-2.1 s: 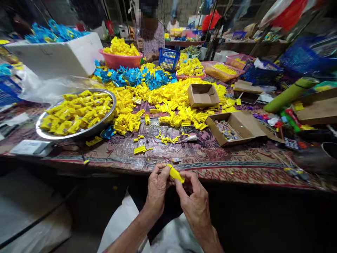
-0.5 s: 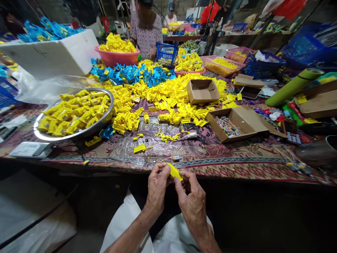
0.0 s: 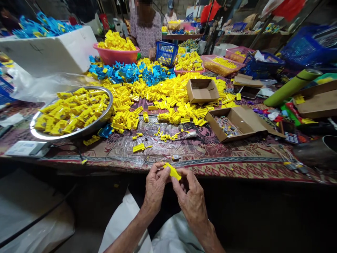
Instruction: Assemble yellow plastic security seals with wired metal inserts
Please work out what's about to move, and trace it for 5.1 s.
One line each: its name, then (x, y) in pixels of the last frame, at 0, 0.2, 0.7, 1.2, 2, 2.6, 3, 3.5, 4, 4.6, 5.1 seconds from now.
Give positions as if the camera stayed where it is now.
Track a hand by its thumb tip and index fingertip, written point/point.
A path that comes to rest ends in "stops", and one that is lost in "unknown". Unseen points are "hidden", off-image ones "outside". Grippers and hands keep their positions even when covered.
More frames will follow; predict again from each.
yellow plastic seal housing: (173, 171) (173, 171) (172, 171) (173, 171) (171, 169) (170, 164) (167, 165) (169, 168) (165, 164) (165, 166) (166, 168)
left hand: (170, 168)/(167, 166) (169, 168)/(166, 165) (169, 170)/(167, 167) (170, 170)/(168, 168) (169, 169)/(168, 166) (170, 172)/(170, 161) (165, 172)/(169, 166) (167, 174)/(173, 167) (165, 166)/(166, 162) (165, 167)/(164, 160) (165, 169)/(164, 164)
right hand: (175, 177)/(176, 173) (174, 175)/(175, 172) (174, 173)/(174, 175) (174, 173)/(175, 176) (173, 172)/(175, 175) (170, 168)/(172, 166) (169, 168)/(171, 158) (171, 169)/(172, 163) (168, 167)/(171, 156) (167, 173)/(169, 165) (168, 175)/(167, 170)

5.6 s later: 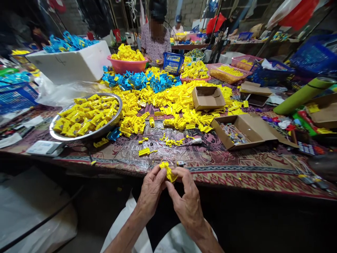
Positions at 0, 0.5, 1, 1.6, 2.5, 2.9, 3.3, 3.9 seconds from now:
yellow plastic seal housing: (168, 171) (167, 168) (165, 177) (166, 182) (167, 176) (166, 179) (166, 181) (167, 177)
small metal insert with wires: (181, 163) (181, 163) (180, 163) (172, 160) (175, 171) (172, 173) (172, 174) (172, 177)
left hand: (167, 169)/(171, 167) (169, 171)/(170, 165) (166, 175)/(164, 164) (164, 176)/(167, 167) (167, 171)/(167, 165) (168, 177)/(167, 167) (167, 178)/(167, 170) (167, 172)/(167, 166)
right hand: (172, 180)/(171, 174) (173, 177)/(172, 180) (181, 154)/(180, 156) (170, 160)/(170, 157) (179, 170)/(178, 167) (174, 175)/(174, 169) (170, 173)/(169, 174) (174, 176)/(170, 173)

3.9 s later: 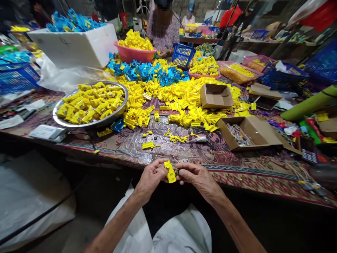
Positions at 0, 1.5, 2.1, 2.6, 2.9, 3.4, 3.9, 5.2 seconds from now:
yellow plastic seal housing: (170, 171) (170, 168) (171, 169) (173, 170) (173, 169) (173, 169) (173, 170) (161, 166)
small metal insert with wires: (177, 172) (175, 170) (176, 169) (177, 171) (176, 170) hidden hidden (165, 169)
left hand: (171, 167)/(170, 161) (168, 170)/(170, 161) (171, 171)/(171, 162) (173, 167)/(171, 160) (172, 174)/(174, 169) (172, 175)/(173, 172) (173, 176)/(173, 173) (163, 168)/(164, 163)
right hand: (178, 171)/(174, 168) (175, 175)/(174, 177) (174, 174)/(176, 164) (176, 173)/(176, 166) (178, 171)/(175, 164) (177, 173)/(175, 165) (176, 174)/(175, 166) (171, 168)/(167, 169)

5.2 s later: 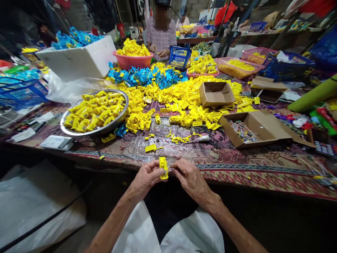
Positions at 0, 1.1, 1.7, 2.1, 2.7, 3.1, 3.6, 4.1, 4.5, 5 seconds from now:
yellow plastic seal housing: (164, 168) (159, 174) hidden hidden hidden hidden hidden hidden hidden hidden
small metal insert with wires: (168, 171) (162, 177) hidden hidden hidden hidden hidden hidden hidden hidden
yellow plastic seal housing: hidden hidden hidden hidden hidden (138, 133) (169, 153) (169, 163) (169, 159) (179, 176)
left hand: (166, 170)/(167, 165) (158, 173)/(161, 169) (85, 120)/(81, 120) (96, 115)/(93, 115) (144, 128)/(143, 125) (138, 131)/(138, 130) (163, 156)/(163, 149) (170, 161)/(172, 149) (170, 164)/(164, 156) (177, 174)/(174, 171)

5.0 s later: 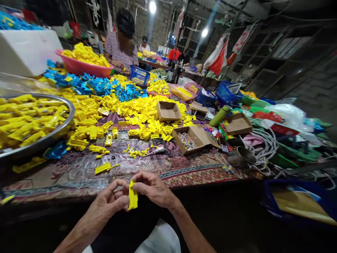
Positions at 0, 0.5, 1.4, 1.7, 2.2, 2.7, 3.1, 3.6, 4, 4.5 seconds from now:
yellow plastic seal housing: (133, 195) (135, 173) (136, 173) (137, 175) (133, 180) (136, 185) (132, 177) (136, 178) (141, 177) (142, 177)
small metal insert with wires: (225, 167) (225, 167) (220, 162) (191, 169) (156, 175) (153, 182) (153, 180) (157, 178) stops
left hand: (131, 194)/(129, 191) (139, 181)/(137, 176) (138, 176)/(134, 169) (139, 176)/(138, 173) (137, 185)/(139, 182) (145, 192)/(146, 186) (140, 185)/(141, 182) (141, 184)/(143, 183) (149, 185)/(149, 181) (149, 184)/(150, 179)
right hand: (133, 188)/(131, 185) (153, 183)/(151, 180) (219, 157)/(220, 162) (194, 161)/(192, 166) (162, 168)/(161, 173) (158, 174)/(155, 177) (156, 177)/(155, 180) (161, 177)/(164, 177) (160, 176)/(160, 176) (160, 175)/(159, 176)

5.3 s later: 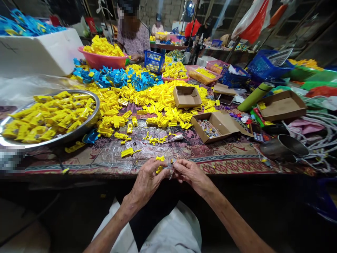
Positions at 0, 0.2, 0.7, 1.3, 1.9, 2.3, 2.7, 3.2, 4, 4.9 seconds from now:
yellow plastic seal housing: (160, 164) (160, 164) (161, 162) (159, 163) (163, 173) (162, 175) (162, 176) (162, 176) (163, 179) (161, 181)
left hand: (166, 170)/(168, 168) (166, 168)/(168, 170) (165, 167)/(168, 172) (165, 171)/(168, 167) (163, 169)/(165, 162) (160, 169)/(165, 164) (161, 169)/(165, 164) (161, 170)/(165, 164) (162, 172)/(166, 169) (160, 173)/(164, 171)
right hand: (175, 164)/(175, 170) (174, 165)/(174, 169) (169, 166)/(168, 168) (171, 164)/(169, 170) (170, 161)/(171, 166) (166, 164)/(167, 168) (165, 165)/(166, 169) (165, 166)/(166, 171) (166, 170)/(166, 175) (164, 171)/(164, 176)

